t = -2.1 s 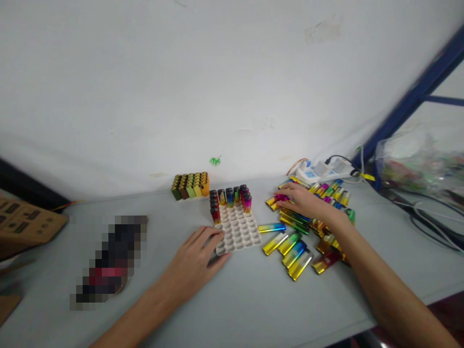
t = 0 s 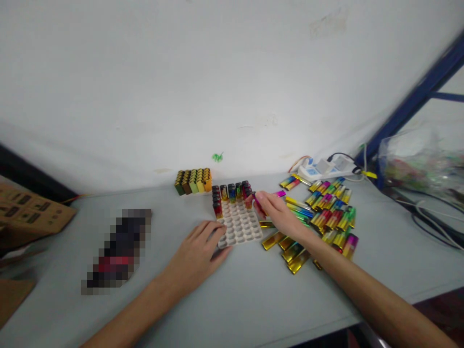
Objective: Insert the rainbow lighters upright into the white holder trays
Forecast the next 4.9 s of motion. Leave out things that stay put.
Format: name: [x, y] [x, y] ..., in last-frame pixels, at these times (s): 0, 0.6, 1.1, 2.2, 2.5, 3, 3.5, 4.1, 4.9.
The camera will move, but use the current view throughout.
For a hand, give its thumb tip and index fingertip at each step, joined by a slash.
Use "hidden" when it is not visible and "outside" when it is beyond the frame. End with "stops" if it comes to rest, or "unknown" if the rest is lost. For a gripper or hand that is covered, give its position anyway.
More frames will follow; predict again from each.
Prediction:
silver and gold lighter: hidden hidden hidden [285, 182] [267, 205] [260, 212] [260, 212] [263, 195] [229, 191]
right hand: [255, 196]/[253, 210] [252, 203]/[253, 205] [246, 205]/[255, 209] [280, 184]/[277, 185] [266, 195]/[260, 208] [255, 194]/[259, 221] [247, 210]/[262, 223] [255, 187]/[259, 197] [223, 195]/[221, 192]

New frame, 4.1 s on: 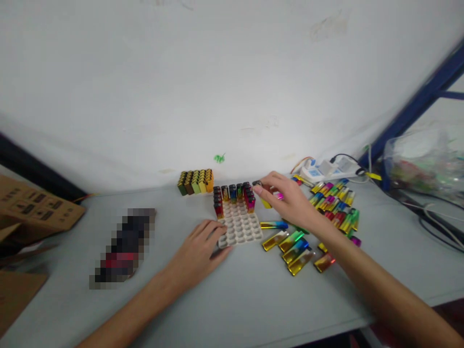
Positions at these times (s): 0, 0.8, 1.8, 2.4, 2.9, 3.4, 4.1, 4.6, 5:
silver and gold lighter: [262, 195] [230, 192] hidden hidden hidden hidden hidden hidden hidden
magenta and gold lighter: [278, 196] hidden [275, 196] [275, 197] [266, 204] [262, 208] [266, 199] [269, 202] [269, 202]
right hand: [255, 188]/[259, 197] [224, 195]/[222, 192] [278, 199]/[278, 196] [272, 188]/[269, 197] [257, 196]/[268, 213] [253, 202]/[263, 215] [262, 194]/[263, 199] [275, 207]/[276, 206] [278, 223]/[276, 218]

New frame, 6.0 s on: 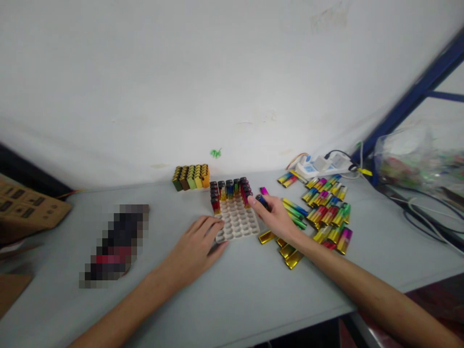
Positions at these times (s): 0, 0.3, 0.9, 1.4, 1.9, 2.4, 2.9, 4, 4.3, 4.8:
blue and gold lighter: [263, 204] [262, 206] [258, 194] [221, 182] [236, 193] [233, 193] stops
blue and gold lighter: hidden hidden hidden hidden hidden hidden hidden [278, 175] [250, 195] [247, 210]
right hand: [248, 200]/[261, 214] [248, 202]/[261, 218] [251, 193]/[254, 203] [227, 181]/[227, 180] [235, 196]/[234, 195] [230, 195]/[232, 194] [255, 169]/[254, 168] [281, 173]/[280, 181] [244, 197]/[245, 194] [243, 205]/[231, 210]

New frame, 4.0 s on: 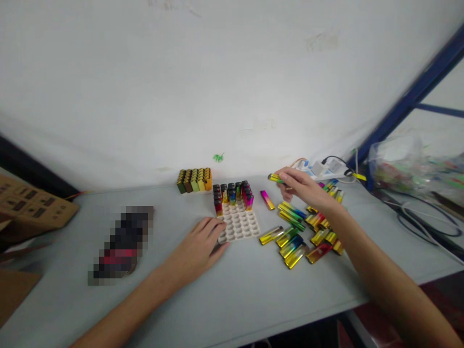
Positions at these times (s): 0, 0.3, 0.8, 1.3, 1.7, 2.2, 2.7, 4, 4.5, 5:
blue and gold lighter: [278, 179] [251, 197] [248, 211] [254, 217] [254, 216] [246, 202] [234, 201] stops
right hand: [281, 177]/[279, 184] [246, 199]/[247, 196] [245, 206]/[234, 212] [237, 209]/[251, 223] [238, 211]/[254, 221] [237, 201]/[241, 201] [228, 205]/[234, 199] [317, 195]/[311, 185] [298, 182]/[292, 177] [291, 183]/[288, 182]

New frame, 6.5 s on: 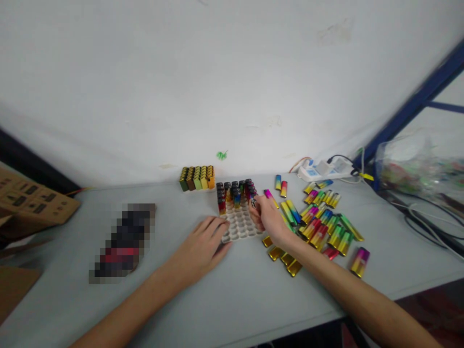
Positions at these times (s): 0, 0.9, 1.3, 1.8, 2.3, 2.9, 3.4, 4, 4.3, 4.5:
silver and gold lighter: [257, 208] [230, 191] [230, 195] stops
silver and gold lighter: hidden hidden hidden hidden hidden hidden [335, 202] [301, 192] [265, 197] [268, 201]
right hand: [252, 197]/[258, 215] [227, 182]/[234, 182] [227, 191]/[230, 188] [226, 199]/[227, 195] [277, 209]/[270, 191] [325, 231]/[321, 209] [335, 187]/[341, 182] [296, 185]/[292, 188] [255, 193]/[268, 207] [259, 200]/[273, 211]

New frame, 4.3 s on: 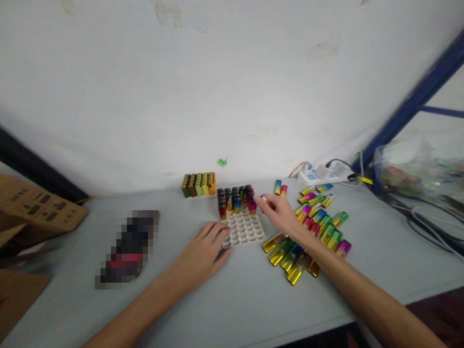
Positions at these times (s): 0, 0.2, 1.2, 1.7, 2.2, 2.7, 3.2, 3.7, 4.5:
silver and gold lighter: [265, 203] [268, 207] [233, 207] [230, 204] [228, 207] stops
silver and gold lighter: hidden hidden hidden hidden hidden [309, 191] [280, 187] [267, 203] [260, 205]
right hand: [254, 199]/[267, 212] [259, 206]/[273, 216] [231, 211]/[231, 207] [229, 213]/[227, 203] [302, 183]/[298, 182] [307, 194]/[308, 192] [278, 182]/[277, 187] [265, 193]/[265, 213] [259, 200]/[254, 207]

